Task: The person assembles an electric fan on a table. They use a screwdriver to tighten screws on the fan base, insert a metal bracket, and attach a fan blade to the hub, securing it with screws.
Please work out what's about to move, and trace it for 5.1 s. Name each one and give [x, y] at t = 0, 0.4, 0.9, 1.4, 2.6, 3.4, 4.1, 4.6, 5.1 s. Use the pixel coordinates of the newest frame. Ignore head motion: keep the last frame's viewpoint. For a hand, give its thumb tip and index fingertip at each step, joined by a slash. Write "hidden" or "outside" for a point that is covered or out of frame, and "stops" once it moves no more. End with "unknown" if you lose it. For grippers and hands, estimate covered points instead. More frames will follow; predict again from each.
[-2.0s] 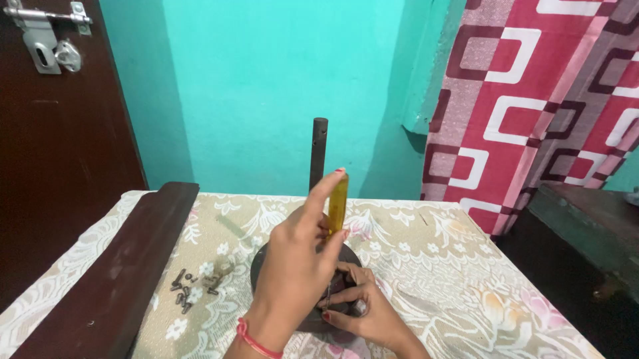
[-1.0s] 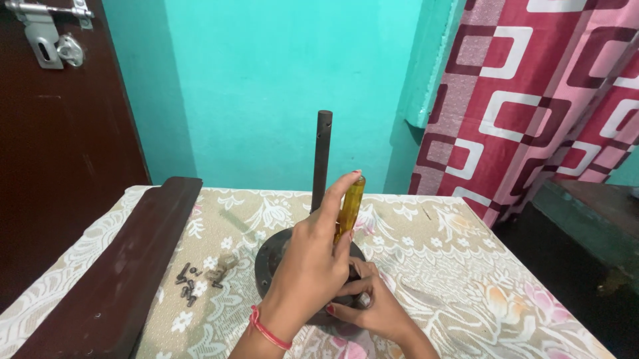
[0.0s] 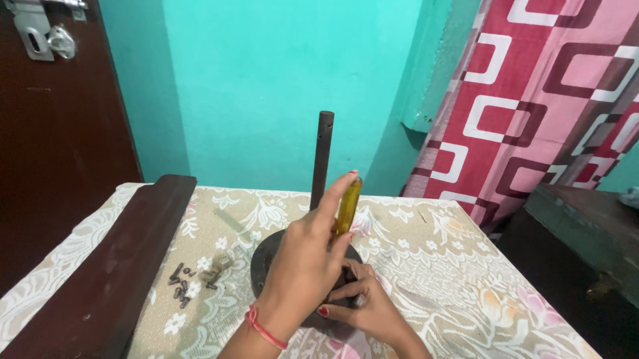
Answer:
yellow-handled screwdriver: [344, 221] [340, 224] [341, 226] [335, 219] [336, 221] [334, 222] [348, 229] [343, 235] [351, 244]
left hand: [350, 236]/[349, 170] [349, 235]/[345, 172] [357, 230]/[346, 172] [346, 228]/[340, 172] [349, 227]/[337, 170] [344, 228]/[340, 173] [361, 231]/[355, 179] [353, 240]/[349, 186] [363, 247]/[364, 190]

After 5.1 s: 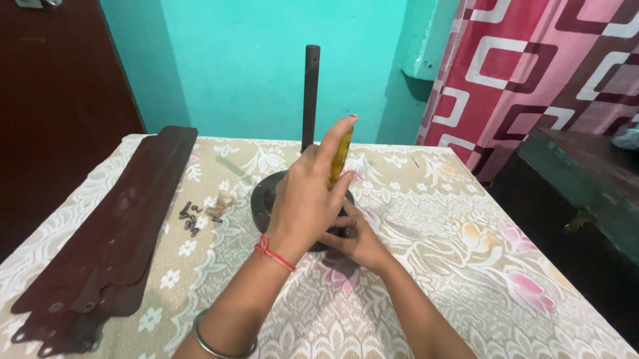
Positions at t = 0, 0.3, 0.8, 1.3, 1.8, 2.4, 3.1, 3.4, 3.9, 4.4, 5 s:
yellow-handled screwdriver: [336, 170] [313, 150] [310, 152] [312, 153] [323, 154] [322, 156] [319, 157] [330, 161] [320, 158] [320, 158] [332, 162]
left hand: [348, 175]/[348, 117] [325, 154]/[301, 99] [324, 158]/[303, 103] [319, 158]/[303, 99] [334, 162]/[326, 103] [334, 163]/[329, 103] [328, 165]/[319, 106] [341, 170]/[335, 113] [330, 161]/[318, 102] [330, 165]/[318, 108] [343, 169]/[336, 109]

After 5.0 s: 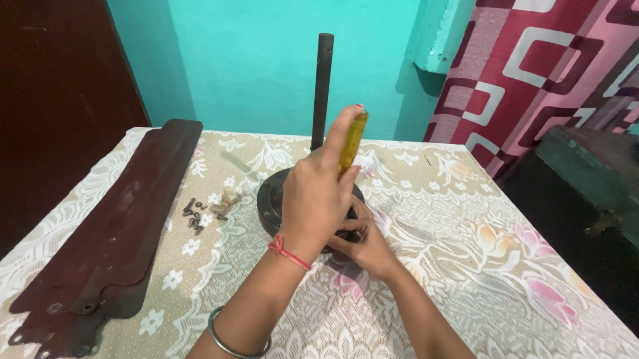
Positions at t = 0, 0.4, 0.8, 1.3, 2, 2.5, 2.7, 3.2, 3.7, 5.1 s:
yellow-handled screwdriver: [346, 160] [333, 157] [339, 160] [341, 161] [336, 154] [334, 153] [335, 155] [333, 156] [346, 159] [334, 155]
left hand: [357, 167]/[353, 103] [348, 165]/[332, 98] [352, 167]/[341, 100] [361, 160]/[342, 102] [347, 162]/[336, 97] [347, 159]/[335, 91] [345, 165]/[336, 99] [343, 163]/[339, 95] [353, 175]/[355, 108] [350, 162]/[335, 90]
right hand: [325, 241]/[322, 229] [324, 245]/[323, 231] [325, 249]/[323, 228] [323, 246]/[327, 207] [325, 250]/[326, 228] [325, 248]/[328, 230] [325, 249]/[326, 229] [324, 249]/[329, 231] [321, 255]/[329, 230] [336, 250]/[336, 227]

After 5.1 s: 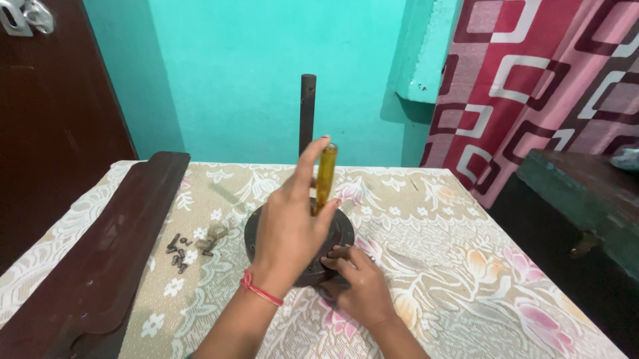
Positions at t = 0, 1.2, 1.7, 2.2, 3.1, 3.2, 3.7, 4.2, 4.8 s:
yellow-handled screwdriver: [323, 193] [328, 193] [309, 162] [308, 179] [321, 193] [320, 192] [318, 188] [319, 186] [312, 189]
left hand: [338, 199]/[321, 132] [335, 208]/[334, 143] [325, 185]/[310, 122] [320, 186]/[300, 120] [331, 203]/[321, 137] [330, 202]/[322, 134] [331, 198]/[320, 137] [333, 194]/[324, 137] [325, 195]/[314, 138]

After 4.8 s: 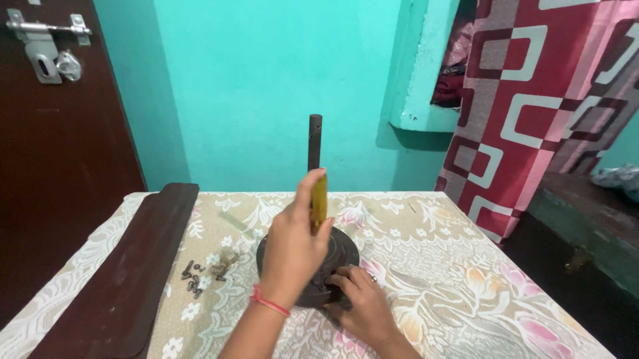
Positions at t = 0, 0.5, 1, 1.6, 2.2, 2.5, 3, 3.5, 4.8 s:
yellow-handled screwdriver: [319, 213] [331, 212] [328, 212] [318, 210] [324, 202] [319, 220] [366, 210] [321, 187] [245, 304]
left hand: [332, 218]/[320, 167] [342, 221]/[336, 169] [332, 223]/[325, 168] [325, 219]/[310, 167] [347, 188]/[342, 196] [320, 172]/[319, 210] [382, 194]/[378, 222] [326, 168]/[327, 206] [245, 247]/[243, 255]
right hand: [328, 309]/[331, 280] [326, 309]/[327, 282] [327, 310]/[335, 262] [327, 309]/[330, 271] [342, 261]/[337, 263] [325, 271]/[341, 257] [326, 267]/[336, 257] [323, 278]/[345, 249] [319, 303]/[359, 240]

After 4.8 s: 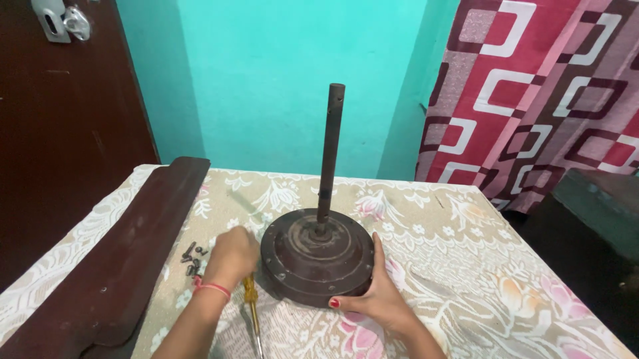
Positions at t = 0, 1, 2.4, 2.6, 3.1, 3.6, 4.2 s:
yellow-handled screwdriver: [251, 296] [235, 303] stops
left hand: [254, 234]/[251, 243] [275, 258]/[258, 250] [282, 251]/[264, 225] [285, 246]/[286, 230] [291, 246]/[288, 232] [281, 243]/[284, 229] [283, 244]/[287, 232]
right hand: [331, 302]/[378, 234] [372, 254]/[367, 244] [364, 254]/[377, 234] [343, 261]/[348, 241] [206, 240]/[201, 233] [204, 252]/[199, 253] [221, 253]/[221, 252]

